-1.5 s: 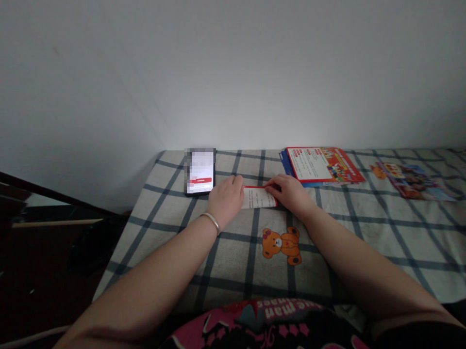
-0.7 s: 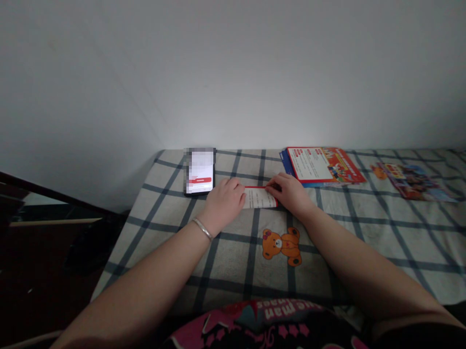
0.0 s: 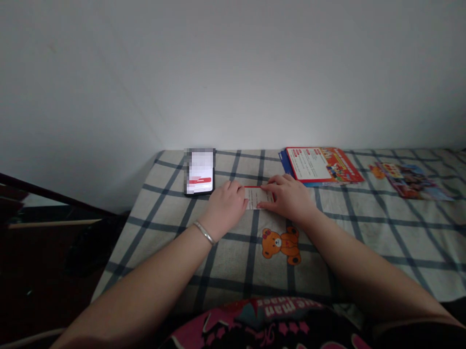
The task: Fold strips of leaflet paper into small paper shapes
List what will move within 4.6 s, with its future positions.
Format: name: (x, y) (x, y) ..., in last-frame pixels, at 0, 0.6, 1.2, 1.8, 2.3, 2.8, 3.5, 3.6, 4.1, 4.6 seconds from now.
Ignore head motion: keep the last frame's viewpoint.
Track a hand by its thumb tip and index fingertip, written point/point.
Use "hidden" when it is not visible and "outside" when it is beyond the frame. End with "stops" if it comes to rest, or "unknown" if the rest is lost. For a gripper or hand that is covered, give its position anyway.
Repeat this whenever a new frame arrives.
left hand: (246, 200)/(243, 194) (250, 206)/(244, 194) (238, 205)/(244, 190) (238, 203)/(245, 193) (249, 206)/(248, 194) (252, 200)/(249, 202) (254, 199)/(253, 202) (253, 198)/(251, 201) (245, 194)/(245, 198) (250, 197)/(250, 198)
right hand: (259, 205)/(263, 190) (257, 206)/(262, 189) (270, 206)/(264, 186) (270, 209)/(266, 195) (262, 209)/(262, 210) (266, 200)/(262, 199) (265, 200)/(262, 202) (267, 199)/(264, 202) (278, 195)/(275, 195) (266, 197)/(264, 198)

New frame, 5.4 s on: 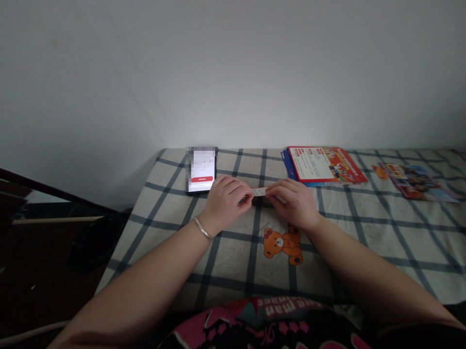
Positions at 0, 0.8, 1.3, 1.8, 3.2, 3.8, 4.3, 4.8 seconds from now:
left hand: (248, 194)/(248, 198) (244, 193)/(244, 197) (253, 201)/(254, 186) (248, 200)/(257, 189) (254, 206)/(258, 199) (251, 203)/(255, 200) (247, 199)/(255, 190) (245, 191)/(251, 183)
right hand: (269, 196)/(267, 198) (279, 191)/(276, 192) (268, 202)/(267, 202) (268, 199)/(268, 195) (272, 203)/(263, 196) (271, 204)/(260, 201) (278, 207)/(272, 211) (269, 214)/(266, 210)

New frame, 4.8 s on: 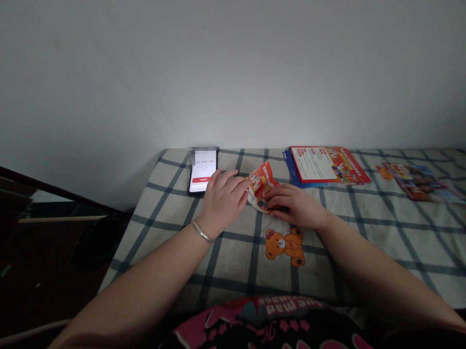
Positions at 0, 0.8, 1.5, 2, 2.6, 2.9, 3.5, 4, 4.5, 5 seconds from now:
left hand: (247, 192)/(253, 183) (249, 195)/(256, 182) (254, 203)/(259, 196) (260, 214)/(267, 208) (258, 206)/(266, 202) (259, 210)/(268, 200) (257, 208)/(263, 197) (257, 207)/(263, 200) stops
right hand: (271, 215)/(268, 211) (271, 202)/(270, 202) (272, 195)/(269, 193) (273, 193)/(272, 192) (271, 187)/(273, 189) (271, 186)/(275, 189) (272, 188)/(270, 188) stops

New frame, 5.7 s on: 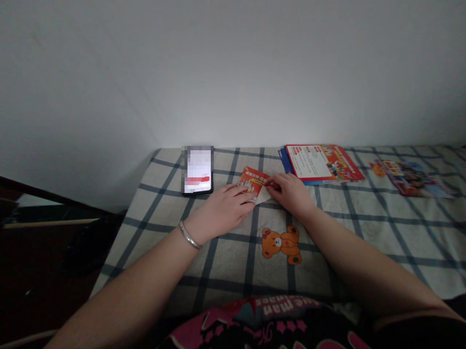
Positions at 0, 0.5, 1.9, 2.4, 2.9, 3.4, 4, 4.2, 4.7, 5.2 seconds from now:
left hand: (247, 213)/(255, 207) (250, 209)/(258, 201) (259, 217)/(265, 201) (254, 214)/(261, 205) (250, 218)/(257, 207) (252, 215)/(256, 207) (257, 222)/(255, 207) (255, 213)/(258, 201) (256, 207)/(253, 204) (250, 199)/(249, 200)
right hand: (268, 187)/(267, 185) (269, 187)/(267, 186) (270, 196)/(268, 196) (279, 200)/(267, 201) (285, 197)/(276, 199) (295, 194)/(286, 196) (280, 195)/(277, 195) (280, 194)/(279, 196) (269, 202)/(266, 202) (270, 199)/(268, 200)

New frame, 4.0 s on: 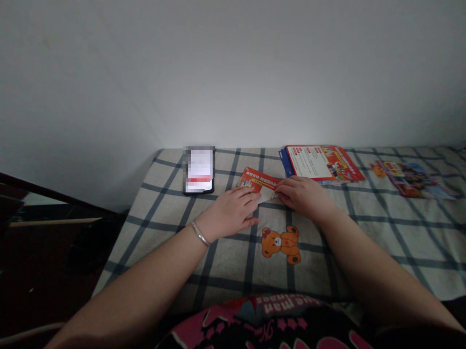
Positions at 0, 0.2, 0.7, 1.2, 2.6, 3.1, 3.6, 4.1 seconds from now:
left hand: (257, 222)/(256, 207) (255, 213)/(258, 201) (256, 207)/(254, 204) (250, 198)/(250, 200) (243, 189)/(243, 189) (236, 183)/(228, 164) (247, 198)/(254, 195) (252, 207)/(259, 197)
right hand: (281, 195)/(278, 195) (280, 195)/(280, 196) (270, 202)/(266, 202) (270, 199)/(268, 200) (278, 188)/(278, 184) (273, 189)/(272, 185) (276, 190)/(273, 188) (276, 193)/(274, 170)

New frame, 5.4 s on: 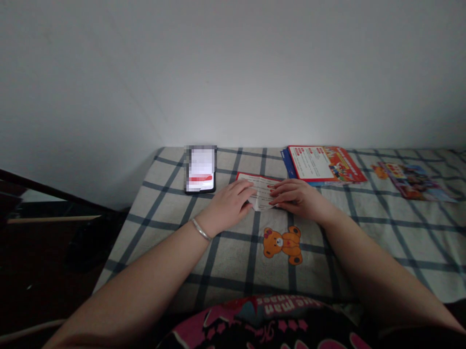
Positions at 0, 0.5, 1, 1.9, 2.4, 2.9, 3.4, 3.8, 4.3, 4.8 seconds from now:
right hand: (277, 206)/(270, 206) (269, 202)/(268, 203) (266, 197)/(269, 198) (265, 195)/(270, 197) (263, 195)/(270, 196) (263, 194)/(270, 195) (268, 205)/(266, 205) (266, 212)/(260, 211) stops

